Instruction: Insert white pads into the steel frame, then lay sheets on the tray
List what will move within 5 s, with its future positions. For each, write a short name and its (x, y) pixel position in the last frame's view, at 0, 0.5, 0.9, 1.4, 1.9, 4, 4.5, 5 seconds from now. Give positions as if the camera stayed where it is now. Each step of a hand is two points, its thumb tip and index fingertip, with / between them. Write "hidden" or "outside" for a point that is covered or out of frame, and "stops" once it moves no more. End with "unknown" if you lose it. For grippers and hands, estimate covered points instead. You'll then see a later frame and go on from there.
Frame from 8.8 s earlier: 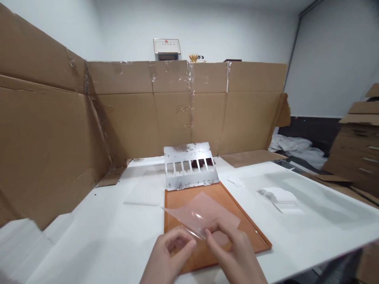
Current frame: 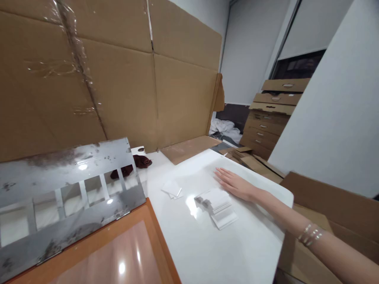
translucent plastic sheet: (89, 270) (89, 270) outside outside outside hidden hidden hidden
translucent plastic sheet: (135, 260) (135, 260) (135, 260) outside outside (116, 280) outside outside
right hand: (219, 183)/(213, 174) (219, 191)/(213, 179) unknown

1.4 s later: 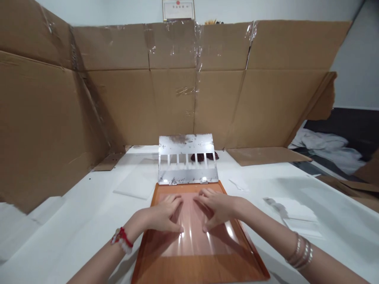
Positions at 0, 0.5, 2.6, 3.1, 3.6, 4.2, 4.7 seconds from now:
translucent plastic sheet: (172, 227) (173, 226) hidden hidden hidden (173, 230) (170, 215)
translucent plastic sheet: (216, 225) (217, 226) (209, 204) (213, 216) (217, 224) (218, 224) (218, 221)
right hand: (206, 237)/(194, 203) (205, 240)/(197, 205) (206, 190)/(206, 195) (207, 190)/(206, 191) (213, 185)/(214, 188) (222, 217)/(216, 204) (217, 187)/(216, 186)

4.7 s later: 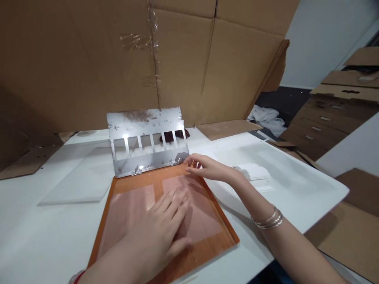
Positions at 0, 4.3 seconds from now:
translucent plastic sheet: (127, 221) (135, 234)
left hand: (191, 239)/(193, 203) (142, 246)/(149, 198)
right hand: (186, 169)/(186, 168) (185, 211)/(177, 201)

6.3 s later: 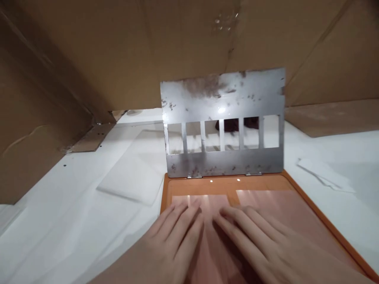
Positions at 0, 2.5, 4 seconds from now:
translucent plastic sheet: (192, 245) (189, 241) (192, 267)
translucent plastic sheet: (214, 245) (253, 243) (258, 273)
left hand: (180, 249)/(208, 217) (189, 252)/(205, 212) outside/(194, 205)
right hand: (245, 261)/(217, 231) (242, 261)/(220, 217) (227, 257)/(226, 220)

